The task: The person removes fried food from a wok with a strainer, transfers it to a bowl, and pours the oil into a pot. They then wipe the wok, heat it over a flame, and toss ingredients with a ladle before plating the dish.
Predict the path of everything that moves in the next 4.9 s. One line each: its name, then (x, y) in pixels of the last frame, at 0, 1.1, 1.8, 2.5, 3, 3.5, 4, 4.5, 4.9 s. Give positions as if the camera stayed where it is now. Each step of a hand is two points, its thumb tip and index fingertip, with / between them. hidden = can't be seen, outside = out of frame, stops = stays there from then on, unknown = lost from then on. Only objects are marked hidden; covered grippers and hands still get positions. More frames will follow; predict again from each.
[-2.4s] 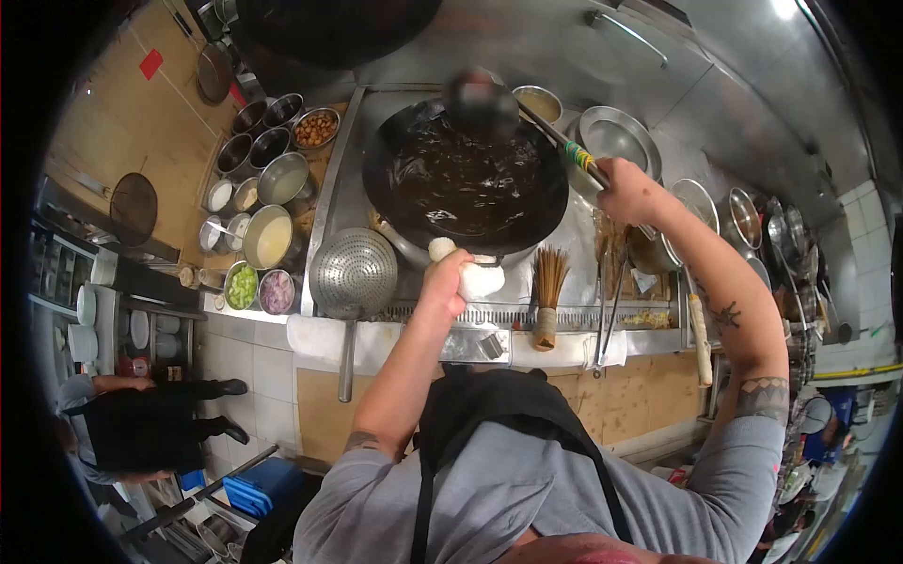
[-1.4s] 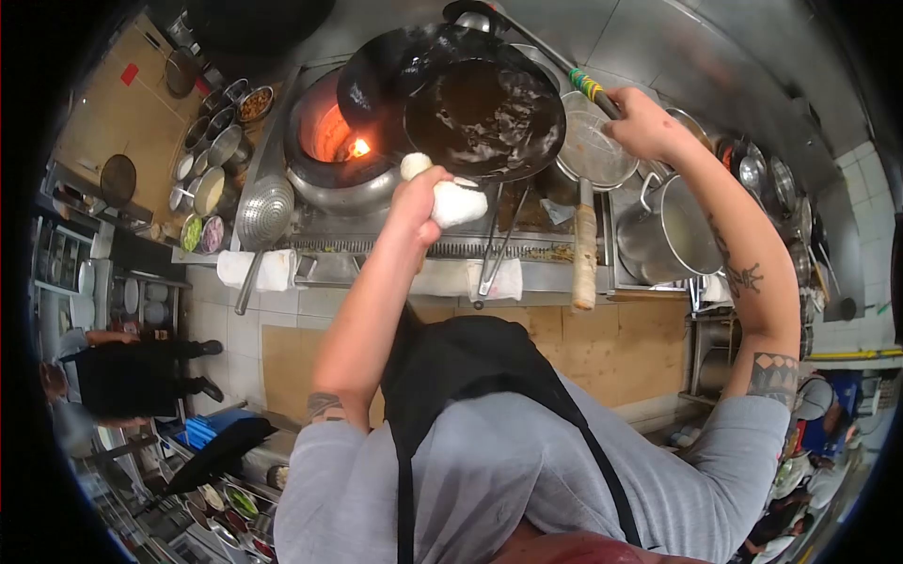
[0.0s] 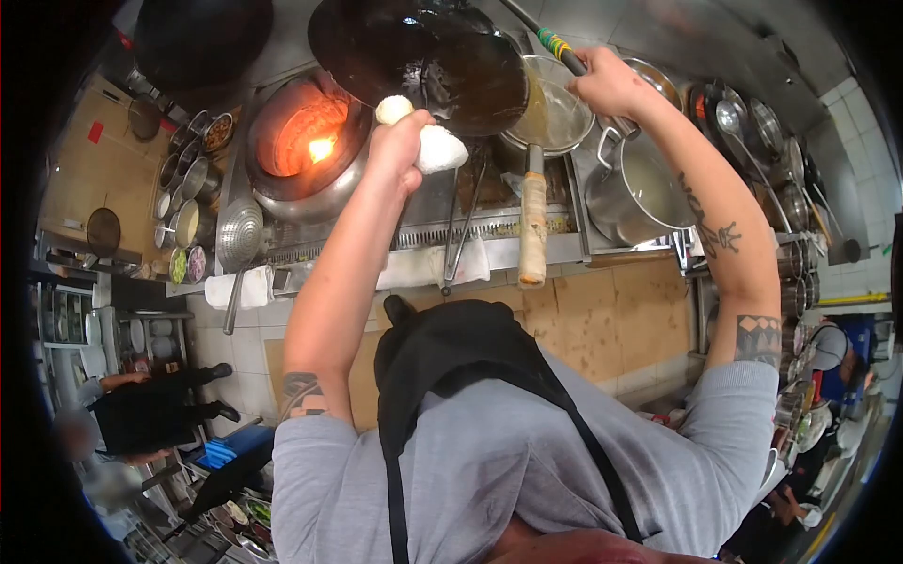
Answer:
black wok: (419, 59) (498, 44) (302, 124) (297, 132) stops
long metal ladle with green and yellow bands: (529, 23) (605, 51) (343, 80) (429, 206) (418, 221) stops
folded white cloth: (430, 142) (452, 107) (269, 215) (273, 212) (307, 273) (366, 326) (358, 320) (349, 316) (304, 308)
shallow steel bowl: hidden hidden hidden hidden outside outside outside outside (493, 434)
batch of fried food pieces: hidden hidden hidden hidden outside outside outside outside (540, 425)
left hand: (426, 113)/(430, 117) (465, 118)/(443, 90) (265, 200)/(270, 196) (263, 193)/(276, 193) (290, 268)/(302, 250) (358, 307)/(370, 304) (347, 303)/(360, 304) (334, 300)/(352, 302) (288, 290)/(311, 288)
right hand: (572, 85)/(570, 75) (573, 118)/(581, 115) (318, 163)/(329, 145) (419, 291)/(425, 287) (472, 374)/(479, 367) outside outside outside (542, 471)/(556, 462)

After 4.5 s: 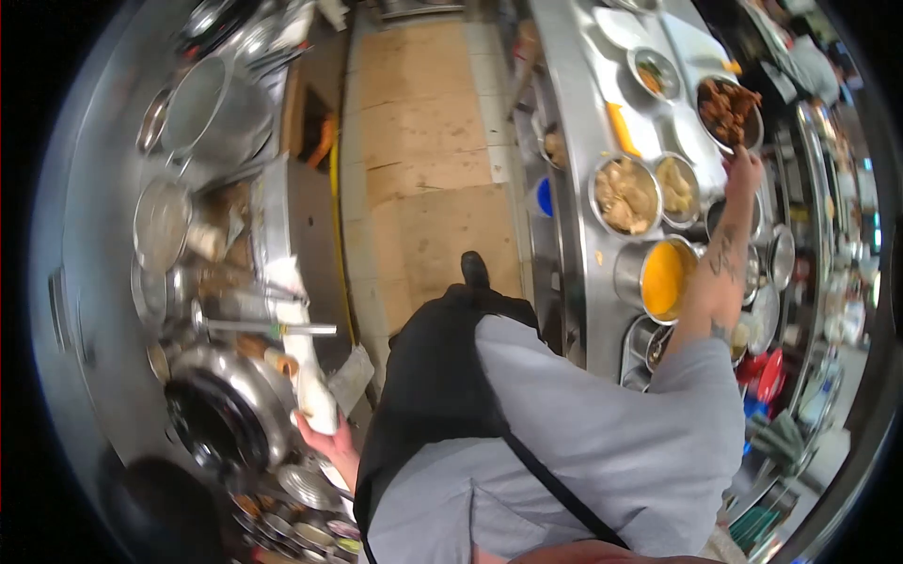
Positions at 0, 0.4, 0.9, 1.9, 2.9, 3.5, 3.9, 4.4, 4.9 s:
black wok: (216, 424) (216, 424) (216, 424) (216, 424) (216, 424) (214, 424) (215, 413) (235, 427) (233, 435)
long metal ladle with green and yellow bands: (257, 326) (257, 326) (257, 326) (257, 326) (257, 326) (230, 323) (182, 386) (213, 415) (210, 421)
folded white cloth: (316, 400) (316, 440) (339, 500) (319, 488) (314, 433) (256, 465) (252, 446) (264, 470) (269, 472)
shallow steel bowl: (729, 114) (275, 302) (204, 469) (158, 446) hidden hidden hidden hidden hidden
batch of fried food pieces: (727, 111) (309, 231) (201, 423) (224, 430) (224, 430) (224, 430) (223, 430) (245, 448) (230, 450)
left hand: (296, 414)/(304, 396) (302, 453)/(303, 431) (338, 512)/(331, 494) (319, 505)/(319, 487) (307, 448)/(308, 428) (249, 476)/(245, 460) (240, 453)/(243, 444) (255, 473)/(253, 465) (259, 476)/(259, 470)
right hand: (736, 141)/(738, 144) (392, 214)/(381, 194) (200, 420)/(199, 418) (170, 419)/(168, 414) (349, 268)/(348, 269) (263, 344)/(259, 325) (218, 414)/(216, 407) (195, 419)/(192, 409) (196, 423)/(191, 422)

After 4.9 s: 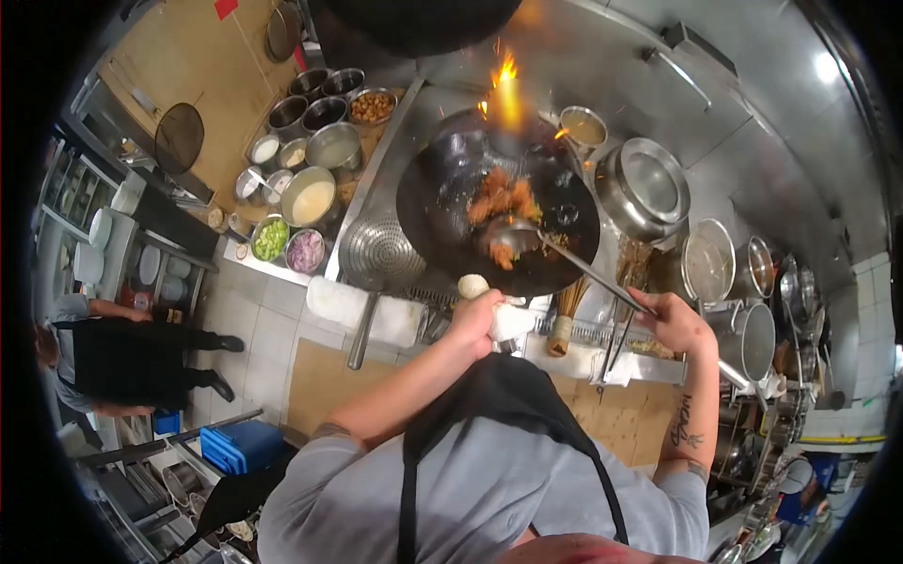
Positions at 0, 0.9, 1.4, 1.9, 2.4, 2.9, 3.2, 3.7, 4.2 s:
black wok: (497, 203) (498, 210) (504, 177) (499, 197) (494, 224) (494, 229) (505, 186) (505, 191) (505, 195)
long metal ladle with green and yellow bands: (590, 272) (563, 232) (591, 200) (596, 259) (586, 250) (572, 242) (569, 226) (578, 257) (583, 252)
folded white cloth: (505, 316) (497, 329) (498, 263) (493, 292) (496, 334) (495, 339) (497, 279) (501, 282) (500, 287)
batch of fried food pieces: (502, 209) (510, 181) (505, 180) (498, 190) (507, 162) (502, 155) (478, 173) (497, 195) (489, 195)
left hand: (504, 294)/(507, 296) (495, 304)/(500, 298) (498, 244)/(502, 247) (494, 270)/(500, 272) (497, 312)/(504, 307) (498, 319)/(506, 311) (501, 268)/(508, 269) stops
right hand: (638, 315)/(632, 288) (581, 289)/(587, 266) (607, 246)/(609, 226) (643, 306)/(640, 289) (624, 293)/(622, 283) (608, 282)/(605, 266) (594, 263)/(594, 248) (620, 297)/(617, 284) (624, 287)/(619, 275)

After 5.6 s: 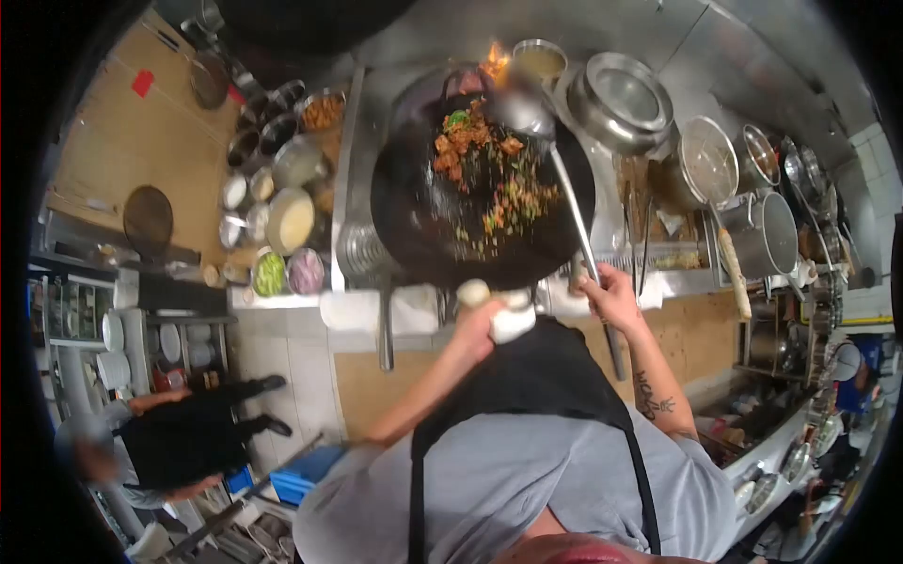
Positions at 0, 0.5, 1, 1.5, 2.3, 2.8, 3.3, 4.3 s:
black wok: (483, 190) (471, 164) (487, 193) (507, 184) (788, 316) (802, 393) (785, 391) (789, 389)
long metal ladle with green and yellow bands: (573, 211) (640, 212) (609, 259) (744, 371) (734, 531) (723, 519) (768, 483) (780, 447)
folded white cloth: (506, 317) (468, 270) (492, 309) (480, 284) (710, 387) (758, 413) (752, 395) (761, 400)
batch of fried food pieces: (473, 147) (475, 146) (539, 187) (703, 219) (748, 514) (745, 498) stops
left hand: (502, 301)/(504, 292) (476, 269)/(474, 258) (486, 292)/(488, 284) (476, 268)/(482, 267) (725, 376)/(723, 370) (769, 403)/(767, 402) (760, 389)/(756, 387) (769, 394)/(766, 393)
right hand: (581, 276)/(583, 264) (631, 220)/(627, 209) (593, 238)/(597, 245) (746, 338)/(740, 341) (740, 525)/(740, 528) (723, 519)/(727, 520) (763, 484)/(762, 483) (779, 448)/(779, 447)

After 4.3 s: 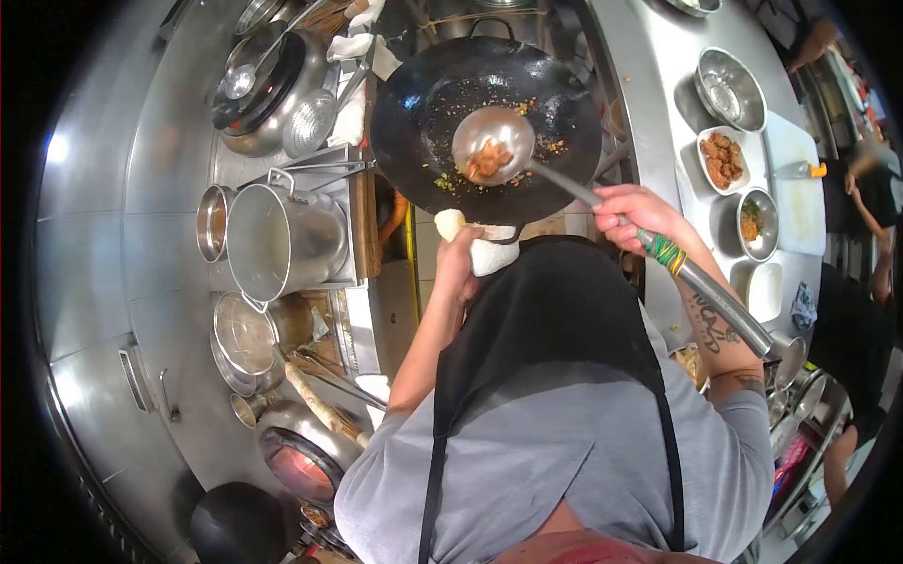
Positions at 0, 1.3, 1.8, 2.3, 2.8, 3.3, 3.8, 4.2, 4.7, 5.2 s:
black wok: (484, 133) (491, 146) (523, 121) (552, 116) (606, 74) (637, 63) (622, 71) (584, 109) (325, 414) (319, 485)
long metal ladle with green and yellow bands: (600, 204) (572, 234) (736, 243) (735, 236) (644, 149) (681, 155) (789, 215) (757, 170) (314, 158) (299, 351)
folded white cloth: (487, 248) (478, 247) (491, 243) (500, 234) (550, 201) (597, 175) (604, 183) (561, 269) (403, 512) (376, 518)
left hand: (476, 228)/(479, 221) (474, 229)/(478, 225) (486, 223)/(493, 211) (498, 212)/(507, 207) (554, 180)/(556, 158) (601, 148)/(600, 134) (603, 151)/(598, 139) (553, 239)/(558, 230) (393, 512)/(381, 497) (365, 520)/(364, 514)
right hand: (600, 208)/(598, 207) (598, 217)/(589, 214) (740, 247)/(746, 229) (728, 259)/(749, 244) (694, 190)/(691, 156) (732, 195)/(733, 170) (817, 260)/(821, 238) (791, 265)/(794, 243) (455, 549)/(404, 497) (347, 492)/(338, 480)

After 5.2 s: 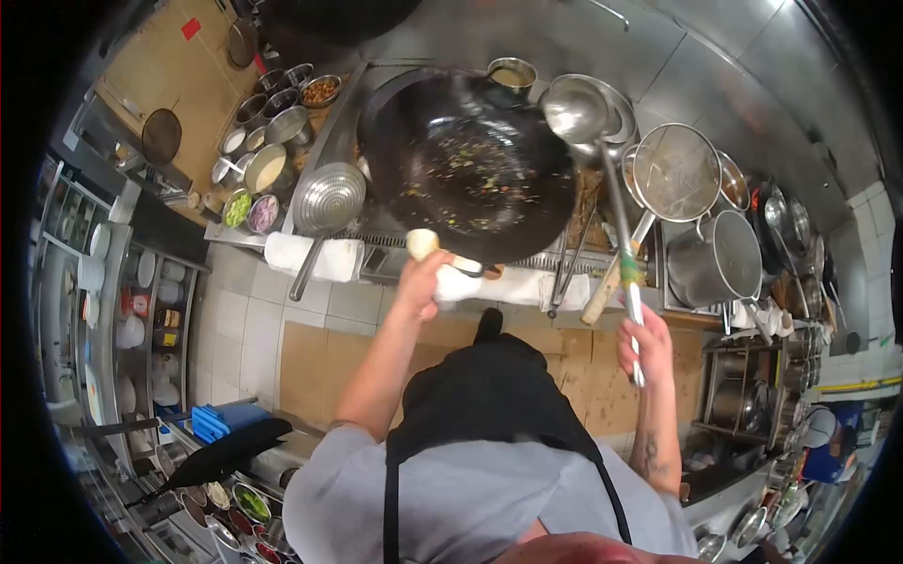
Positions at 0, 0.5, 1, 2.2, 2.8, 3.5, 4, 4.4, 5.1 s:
black wok: (467, 169) (426, 136) (438, 122) stops
long metal ladle with green and yellow bands: (618, 219) (524, 106) (493, 99) (536, 138) stops
folded white cloth: (449, 276) (415, 204) (408, 266) (451, 350) (466, 391) (479, 354) (481, 358) (488, 380) (414, 325)
wire mesh strainer with wooden handle: (674, 173) (674, 173) (674, 173) (674, 173) (674, 173) (674, 173) (539, 351) (600, 395) (656, 164)
left hand: (449, 255)/(451, 251) (404, 179)/(418, 182) (391, 243)/(402, 248) (464, 339)/(466, 350) (476, 391)/(473, 385) (478, 359)/(479, 344) (478, 364)/(482, 351) (492, 381)/(493, 375) (417, 320)/(416, 316)
right hand: (628, 323)/(621, 301) (538, 107)/(537, 113) (485, 100)/(504, 103) (454, 453)/(457, 449) (503, 454)/(499, 453) (527, 416)/(535, 414) (507, 416)/(507, 419) (525, 461)/(527, 469) (667, 294)/(677, 287)

